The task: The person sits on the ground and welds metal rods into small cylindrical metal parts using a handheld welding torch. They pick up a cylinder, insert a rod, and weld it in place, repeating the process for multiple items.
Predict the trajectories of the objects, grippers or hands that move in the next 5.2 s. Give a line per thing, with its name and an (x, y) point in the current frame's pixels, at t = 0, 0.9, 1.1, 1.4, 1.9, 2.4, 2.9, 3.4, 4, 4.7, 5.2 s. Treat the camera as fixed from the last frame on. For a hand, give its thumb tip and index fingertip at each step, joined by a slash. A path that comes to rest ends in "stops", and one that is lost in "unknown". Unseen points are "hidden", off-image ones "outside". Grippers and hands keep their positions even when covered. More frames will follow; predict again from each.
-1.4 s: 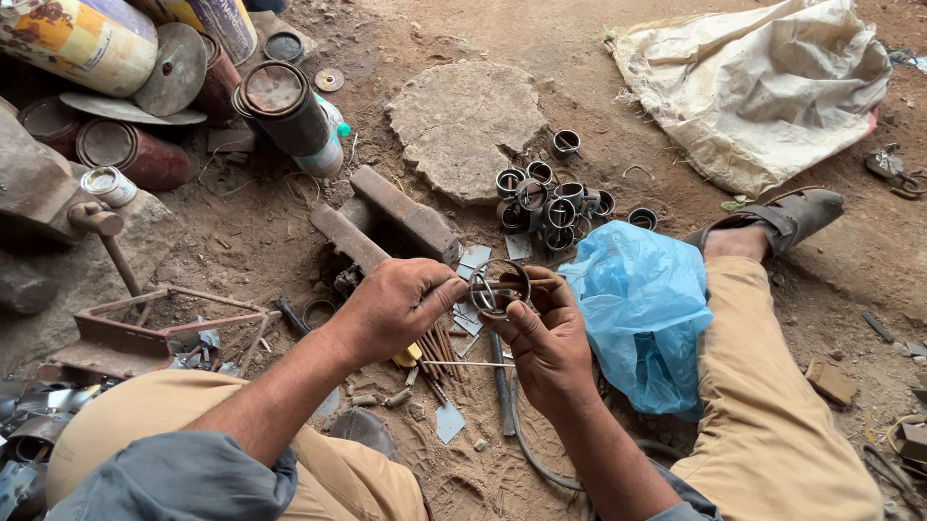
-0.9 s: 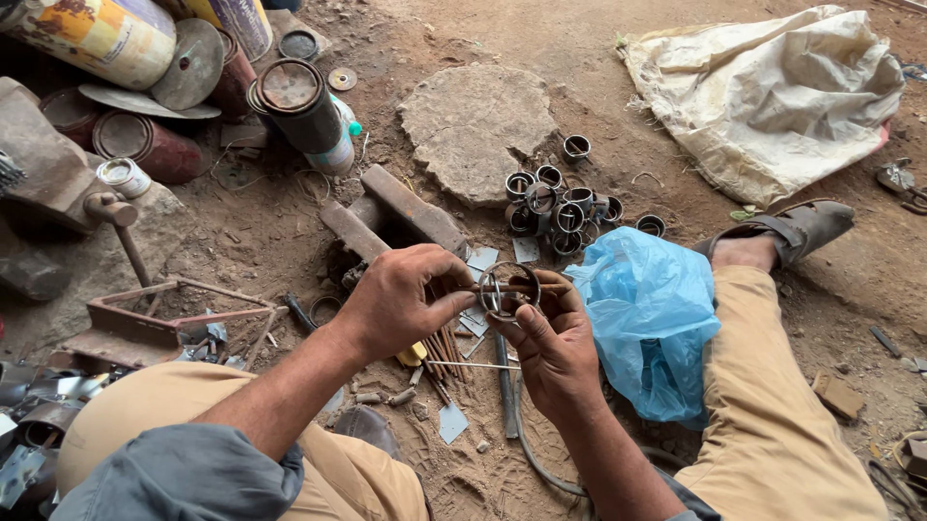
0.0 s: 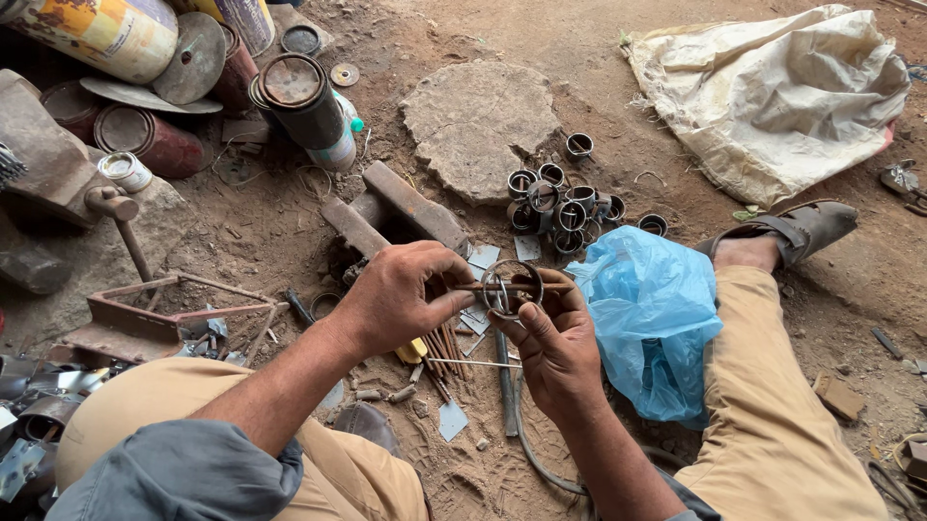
short steel cylinder ring: (511, 289) (496, 299) (495, 297) (492, 303) (491, 302) (488, 302) (489, 300) (482, 303) (417, 258) (400, 265) (402, 266)
short rusty metal rod: (514, 287) (511, 299) (511, 298) (512, 304) (509, 303) (487, 300) (497, 301) (495, 304) (428, 256) (408, 266) (409, 266)
yellow and black welding electrode holder: hidden (587, 404) (587, 404) (587, 404) (587, 404) (587, 404) (587, 404) (587, 404) (592, 423) (598, 422) (660, 374)
left hand: (472, 302)/(465, 285) (502, 349)/(491, 284) (492, 321)/(479, 291) (485, 306)/(475, 302) (483, 308)/(480, 301) (409, 249)/(443, 243) (476, 330)/(476, 287) (471, 333)/(469, 299) (421, 282)/(415, 256) (398, 286)/(402, 262) (396, 287)/(400, 266)
right hand: (528, 306)/(533, 276) (504, 319)/(514, 287) (505, 317)/(514, 287) (494, 325)/(506, 290) (494, 326)/(504, 292) (502, 317)/(509, 291) (498, 318)/(505, 290) (487, 321)/(497, 293) (576, 397)/(600, 378) (585, 424)/(591, 433) (661, 372)/(653, 359)

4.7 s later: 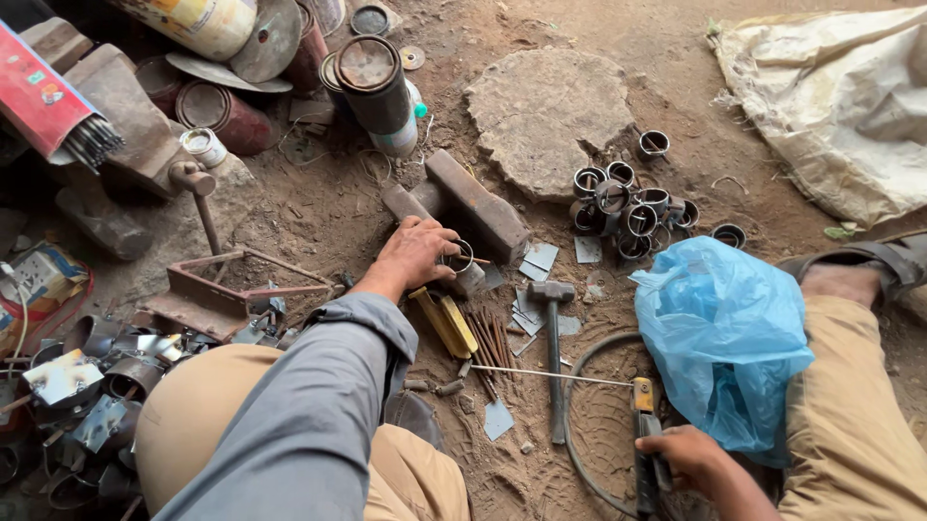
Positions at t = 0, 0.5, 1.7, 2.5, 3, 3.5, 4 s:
yellow and black welding electrode holder: (647, 437) (726, 397) (636, 374) (641, 369) stops
right hand: (635, 439)/(640, 448) (731, 397)/(720, 381) (610, 366)/(627, 356) (612, 361)/(630, 350) stops

